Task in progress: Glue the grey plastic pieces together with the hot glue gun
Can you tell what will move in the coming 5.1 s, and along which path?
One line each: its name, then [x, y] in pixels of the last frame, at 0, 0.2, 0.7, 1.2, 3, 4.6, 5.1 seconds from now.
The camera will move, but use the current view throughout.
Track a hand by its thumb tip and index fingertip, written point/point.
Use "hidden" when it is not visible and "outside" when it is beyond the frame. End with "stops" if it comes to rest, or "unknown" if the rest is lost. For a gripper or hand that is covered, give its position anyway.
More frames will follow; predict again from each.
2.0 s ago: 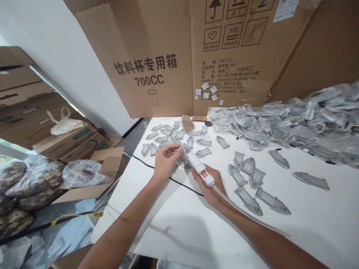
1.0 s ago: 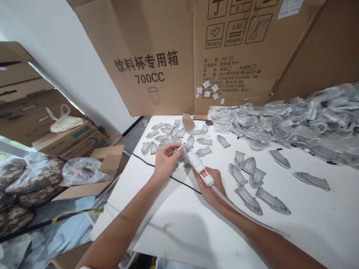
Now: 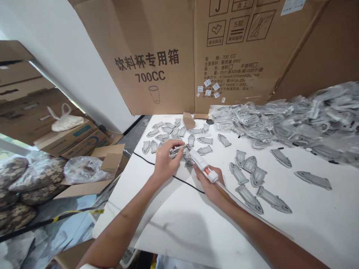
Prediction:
grey fish-shaped plastic piece: [179, 149] [180, 150] [174, 146] [144, 128] hidden hidden hidden
grey fish-shaped plastic piece: [240, 158] [240, 158] [240, 158] [240, 158] hidden [274, 150] [167, 131]
left hand: [184, 148]/[185, 146] [183, 149]/[187, 147] [179, 145]/[179, 142] [146, 128]/[143, 126] [238, 155]/[249, 151] [262, 151]/[261, 152] [172, 131]/[166, 131]
right hand: [194, 164]/[202, 179] [194, 164]/[202, 179] [196, 165]/[198, 176] [196, 163]/[199, 173] [198, 158]/[196, 156] [199, 158]/[202, 166] [196, 160]/[199, 172]

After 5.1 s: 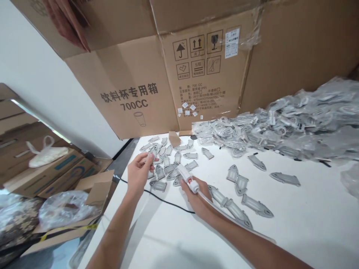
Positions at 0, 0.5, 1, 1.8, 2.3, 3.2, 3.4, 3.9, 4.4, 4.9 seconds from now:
grey fish-shaped plastic piece: [151, 155] [173, 164] [173, 166] [174, 165] [174, 165] [167, 161] [162, 164] [168, 167] [171, 167] [172, 168]
left hand: [157, 154]/[152, 155] [172, 168]/[170, 171] [174, 169]/[173, 171] [174, 168]/[172, 172] [174, 168]/[173, 170] [169, 166]/[165, 164] [169, 167]/[166, 162] [169, 167]/[164, 167] [171, 169]/[166, 163] [172, 169]/[168, 164]

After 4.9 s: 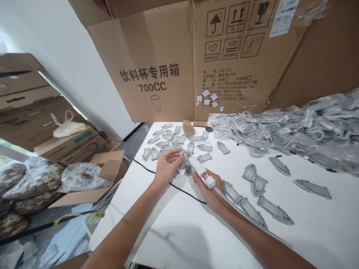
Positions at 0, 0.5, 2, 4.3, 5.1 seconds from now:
white hot glue gun: [202, 172] [203, 174] [204, 173] [206, 169] [211, 169]
grey fish-shaped plastic piece: [185, 155] [184, 156] [183, 156] [238, 159] [238, 159]
grey fish-shaped plastic piece: [250, 172] [250, 172] [250, 172] [235, 124] [180, 152]
left hand: [187, 157]/[182, 151] [188, 158]/[183, 152] [185, 156]/[184, 151] [253, 128]/[265, 122] [183, 154]/[177, 150]

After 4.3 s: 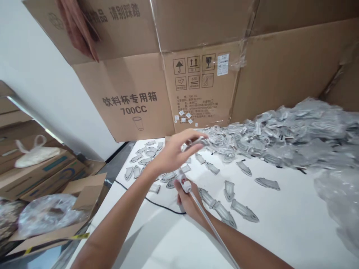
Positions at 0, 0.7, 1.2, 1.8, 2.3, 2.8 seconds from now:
grey fish-shaped plastic piece: [194, 142] [161, 168] [163, 170] stops
left hand: [202, 145]/[210, 139] [162, 170]/[158, 167] [162, 170]/[159, 170] stops

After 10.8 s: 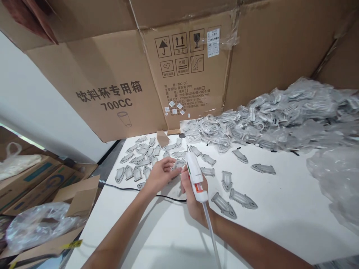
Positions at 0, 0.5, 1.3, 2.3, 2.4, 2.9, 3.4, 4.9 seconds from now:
white hot glue gun: [195, 175] [183, 178] [173, 184] [173, 184] [173, 183] [177, 181] [178, 181] [172, 185]
grey fish-shaped plastic piece: [179, 165] [160, 173] [157, 167] [159, 167] [158, 167] [156, 168] [151, 166] [155, 171]
left hand: [183, 171]/[179, 168] [159, 169]/[154, 165] [157, 170]/[153, 165] [158, 171]/[150, 168] [157, 170]/[148, 167] [155, 171]/[148, 174] [152, 168]/[144, 164] [158, 170]/[155, 168]
right hand: [182, 174]/[186, 180] [172, 179]/[176, 189] [166, 187]/[173, 194] [165, 188]/[174, 196] [164, 188]/[173, 196] [166, 183]/[175, 195] [169, 183]/[178, 193] [164, 189]/[174, 196]

